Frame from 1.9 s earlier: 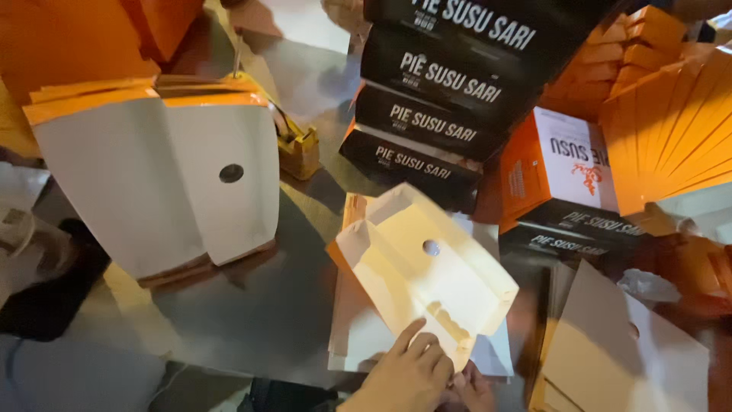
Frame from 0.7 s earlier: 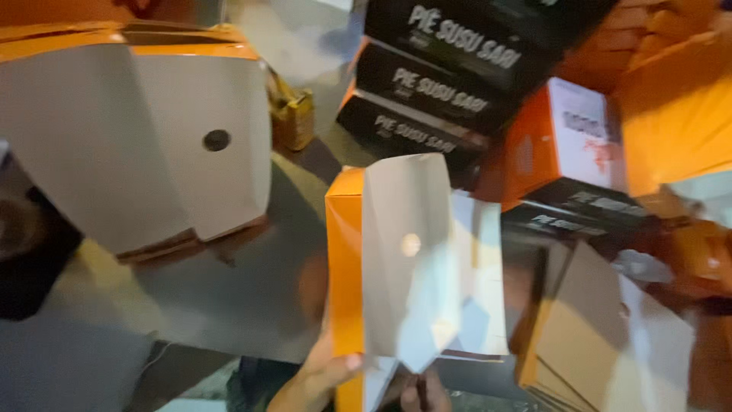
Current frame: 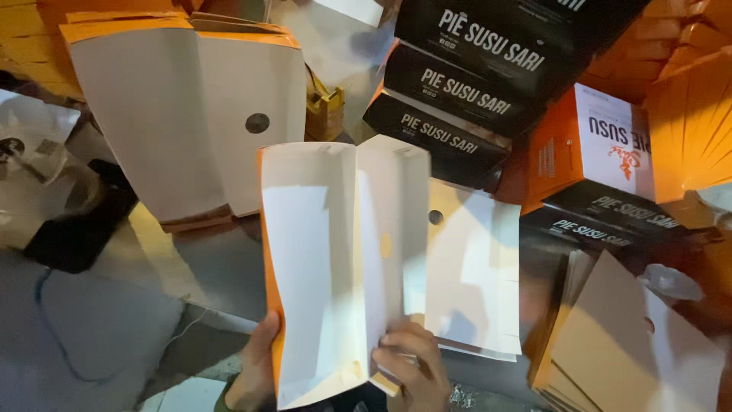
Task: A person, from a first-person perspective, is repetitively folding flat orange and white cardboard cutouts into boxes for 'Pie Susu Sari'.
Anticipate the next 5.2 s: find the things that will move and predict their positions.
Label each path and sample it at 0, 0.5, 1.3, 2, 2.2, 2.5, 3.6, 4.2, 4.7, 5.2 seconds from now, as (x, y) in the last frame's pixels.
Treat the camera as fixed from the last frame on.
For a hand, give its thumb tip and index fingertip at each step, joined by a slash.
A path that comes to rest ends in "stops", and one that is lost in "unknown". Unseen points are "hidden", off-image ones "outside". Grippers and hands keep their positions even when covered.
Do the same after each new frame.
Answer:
orange and white folded cardboard box: (345, 269) (404, 239) (189, 123) (182, 110) (192, 109) (181, 129) (227, 138) (245, 153) stops
blue charging cable: (48, 320) (48, 320) (48, 320) (48, 320) (48, 320) (48, 320) (48, 320) (38, 291) (31, 292) (35, 295)
left hand: (276, 315)/(306, 286) (385, 381)/(401, 333) (247, 212)/(240, 203) (196, 200)/(230, 180) (207, 192)/(220, 184) (214, 229)/(219, 215) (264, 244)/(267, 211) (53, 290)/(28, 278) (51, 277)/(42, 279) (64, 278)/(39, 273)
right hand: (371, 366)/(375, 351) (418, 351)/(402, 343) (355, 387)/(346, 399) (356, 363)/(357, 363) (359, 365)/(376, 367) (353, 366)/(354, 357) (354, 362)/(354, 356) (351, 358)/(344, 359) stops

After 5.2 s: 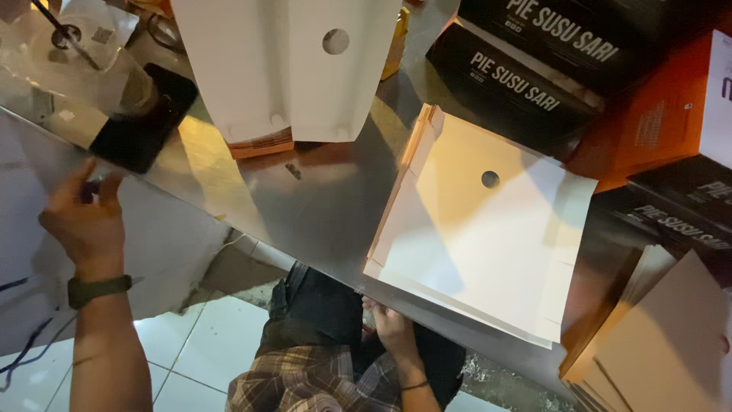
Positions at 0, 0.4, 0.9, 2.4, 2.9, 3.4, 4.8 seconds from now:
blue charging cable: (91, 189) (72, 343) (74, 398) (66, 376) (66, 376) outside hidden
left hand: (116, 178)/(95, 168) (181, 241)/(184, 234) (217, 282)/(215, 283) outside unknown
right hand: (373, 306)/(365, 308) (368, 303)/(359, 307) (370, 309)/(359, 307) (371, 311)/(361, 313) (373, 308)/(362, 315) (315, 336)/(303, 336) (322, 309)/(315, 305)

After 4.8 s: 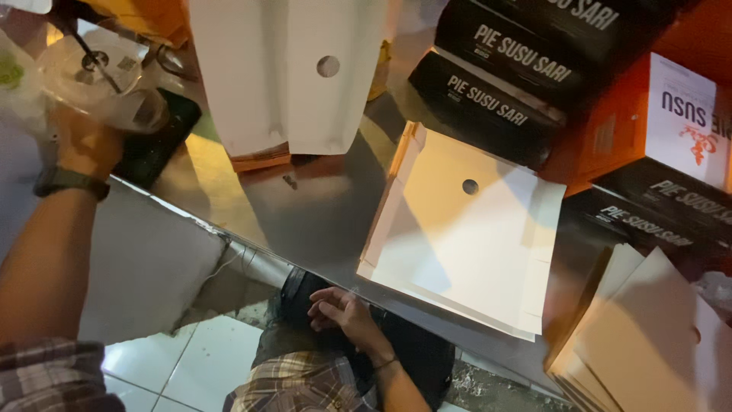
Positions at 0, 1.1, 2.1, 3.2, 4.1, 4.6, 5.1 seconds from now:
black smartphone: (154, 140) (154, 140) (154, 140) (154, 140) (151, 133) (158, 124) (153, 128)
clear plastic cup with black straw: (105, 82) (102, 78) (26, 60) (40, 84) stops
left hand: (64, 83)/(79, 104) (159, 102)/(91, 85) (66, 29)/(49, 56) (197, 236)/(177, 228) (179, 166)/(124, 136) (190, 139)/(122, 106) (175, 154)/(126, 131)
right hand: (319, 309)/(312, 306) (324, 302)/(316, 299) (328, 300)/(319, 297) (330, 297)/(320, 294) (334, 294)/(325, 291) (334, 296)/(324, 293) (333, 294)/(324, 301)

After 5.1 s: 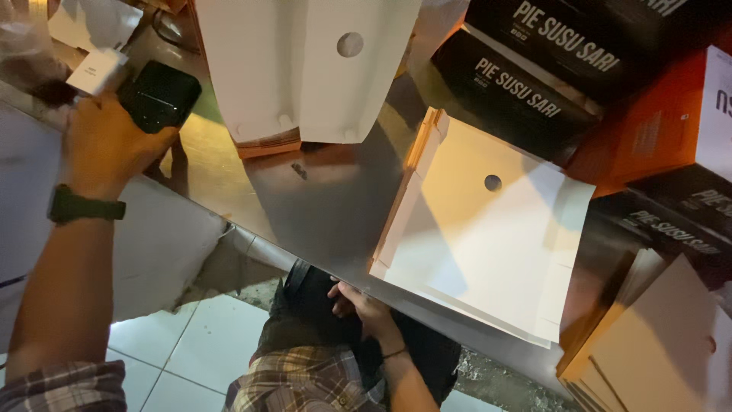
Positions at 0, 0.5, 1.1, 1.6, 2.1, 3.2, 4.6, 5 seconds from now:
black smartphone: (151, 105) (120, 92) (121, 96) (100, 94) (104, 104) (76, 136) (116, 72) (120, 113)
left hand: (176, 135)/(121, 108) (148, 114)/(124, 109) (44, 104)/(127, 78) (54, 108)/(140, 79) (58, 121)/(169, 90) (1, 175)/(141, 108) (138, 106)/(116, 81) (58, 101)/(150, 92)

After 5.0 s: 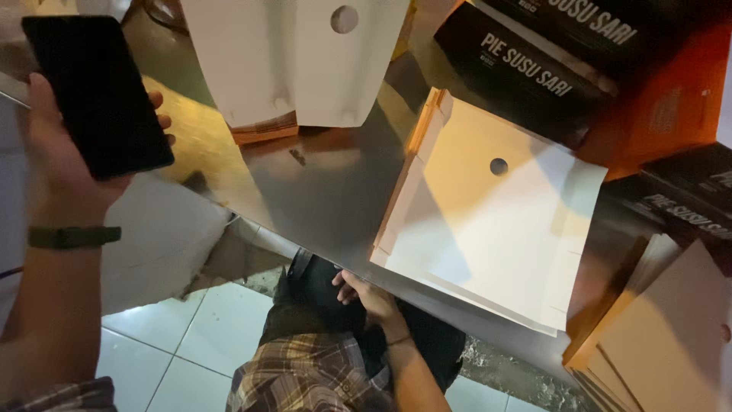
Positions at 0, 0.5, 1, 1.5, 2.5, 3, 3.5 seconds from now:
black smartphone: (98, 97) (112, 98) (151, 94) (171, 80) (162, 84) stops
left hand: (38, 86)/(137, 77) (99, 83)/(139, 83) (154, 90)/(133, 91) (194, 88)/(164, 47) (168, 100)/(131, 55) (144, 110)/(120, 67) (193, 88)/(160, 37)

